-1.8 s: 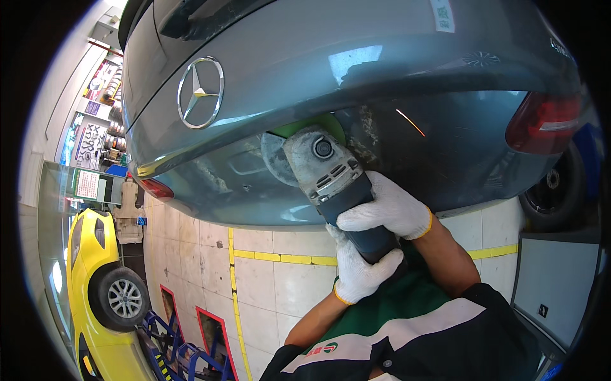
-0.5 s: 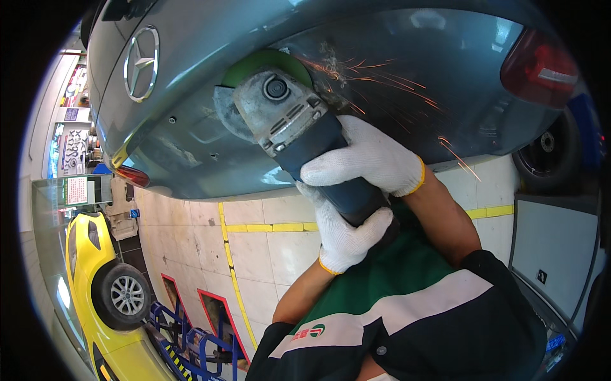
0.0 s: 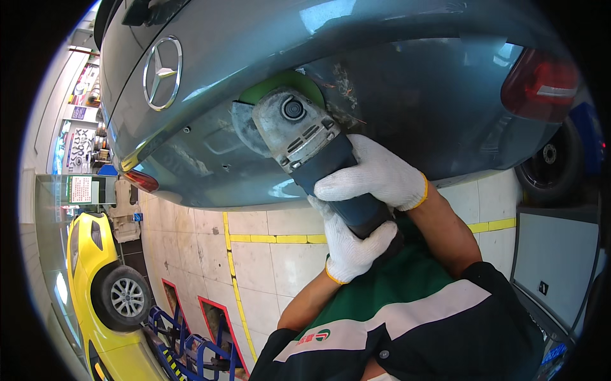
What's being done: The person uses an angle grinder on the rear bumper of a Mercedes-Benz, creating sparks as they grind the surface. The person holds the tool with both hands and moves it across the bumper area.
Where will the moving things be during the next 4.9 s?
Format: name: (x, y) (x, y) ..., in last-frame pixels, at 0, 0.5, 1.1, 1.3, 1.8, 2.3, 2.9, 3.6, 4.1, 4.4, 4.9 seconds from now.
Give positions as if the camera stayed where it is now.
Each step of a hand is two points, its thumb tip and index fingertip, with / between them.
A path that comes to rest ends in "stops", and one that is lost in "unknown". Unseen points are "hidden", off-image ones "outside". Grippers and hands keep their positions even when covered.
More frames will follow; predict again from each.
angle grinder with green disc: (315, 153) (316, 149) (301, 149) (302, 147) (301, 151) (300, 146) (308, 140) (304, 144) (310, 146) stops
left hand: (390, 227)/(373, 193) (387, 224)/(372, 190) (371, 220)/(352, 192) (372, 221)/(352, 191) (373, 223)/(356, 195) (379, 219)/(367, 198) (383, 215)/(372, 198) (382, 213)/(370, 197) (386, 219)/(376, 200) (389, 221)/(372, 189) (387, 219)/(367, 186)
right hand: (316, 189)/(312, 182) (319, 188)/(315, 185) (299, 185)/(298, 184) (301, 186)/(297, 183) (303, 192)/(303, 191) (304, 184)/(304, 187) (308, 181)/(304, 180) (311, 183)/(301, 180) (312, 188)/(307, 186) (316, 188)/(307, 182) (312, 183)/(310, 185)

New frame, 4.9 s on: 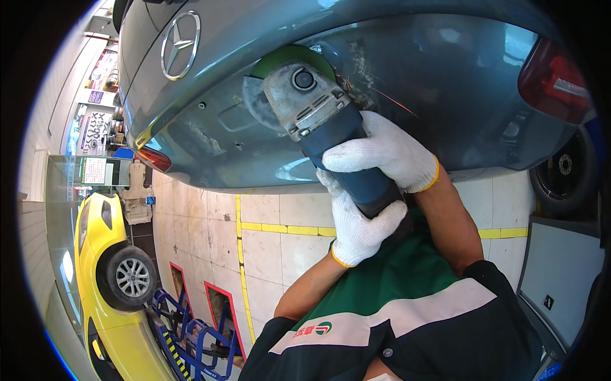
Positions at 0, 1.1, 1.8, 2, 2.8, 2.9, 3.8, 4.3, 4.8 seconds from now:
angle grinder with green disc: (327, 125) (329, 125) (347, 130) (350, 130) (337, 134) (332, 136) (331, 130) (331, 129) (332, 134)
left hand: (400, 207)/(381, 173) (399, 207)/(384, 175) (407, 205)/(383, 164) (410, 205)/(383, 161) (404, 211)/(393, 180) (403, 211)/(390, 178) (402, 208)/(388, 170) (403, 203)/(392, 175) (403, 205)/(393, 180)
right hand: (324, 159)/(323, 164) (327, 162)/(324, 162) (340, 162)/(328, 159) (347, 160)/(329, 142) (337, 167)/(328, 164) (332, 167)/(326, 165) (328, 164)/(325, 162) (331, 164)/(323, 158) (330, 166)/(326, 162)

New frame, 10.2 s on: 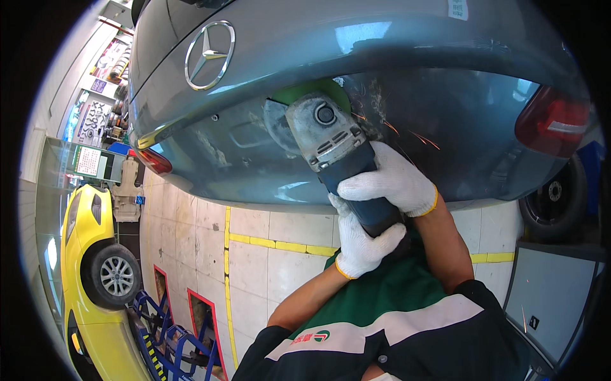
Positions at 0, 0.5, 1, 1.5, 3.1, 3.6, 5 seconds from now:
angle grinder with green disc: (343, 157) (342, 158) (344, 157) (345, 157) (345, 157) (345, 154) (341, 186)
left hand: (397, 226)/(384, 195) (398, 228)/(385, 194) (397, 227)/(383, 191) (400, 226)/(386, 192) (403, 226)/(393, 204) (404, 224)/(395, 205) (405, 246)/(393, 218)
right hand: (344, 190)/(331, 180) (344, 190)/(330, 180) (342, 187)/(332, 179) (341, 186)/(334, 177) (346, 187)/(336, 181) (347, 184)/(335, 181) (349, 227)/(333, 212)

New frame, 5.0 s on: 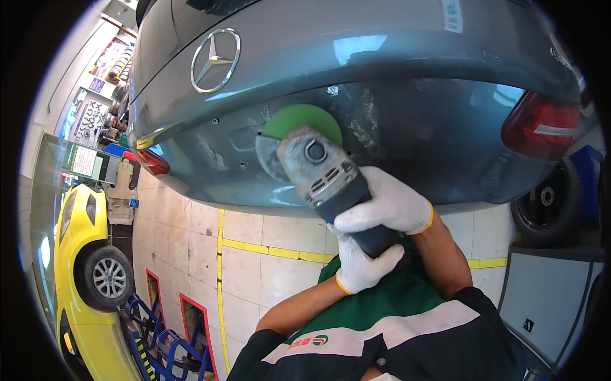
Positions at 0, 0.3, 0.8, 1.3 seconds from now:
angle grinder with green disc: (335, 189) (330, 223) (320, 235) (370, 274)
left hand: (397, 248)/(385, 221) (389, 278)/(382, 254) (375, 292)/(365, 257) (324, 324)/(346, 307)
right hand: (342, 226)/(327, 213) (326, 262)/(317, 238) (311, 273)/(305, 245) (339, 299)/(350, 268)

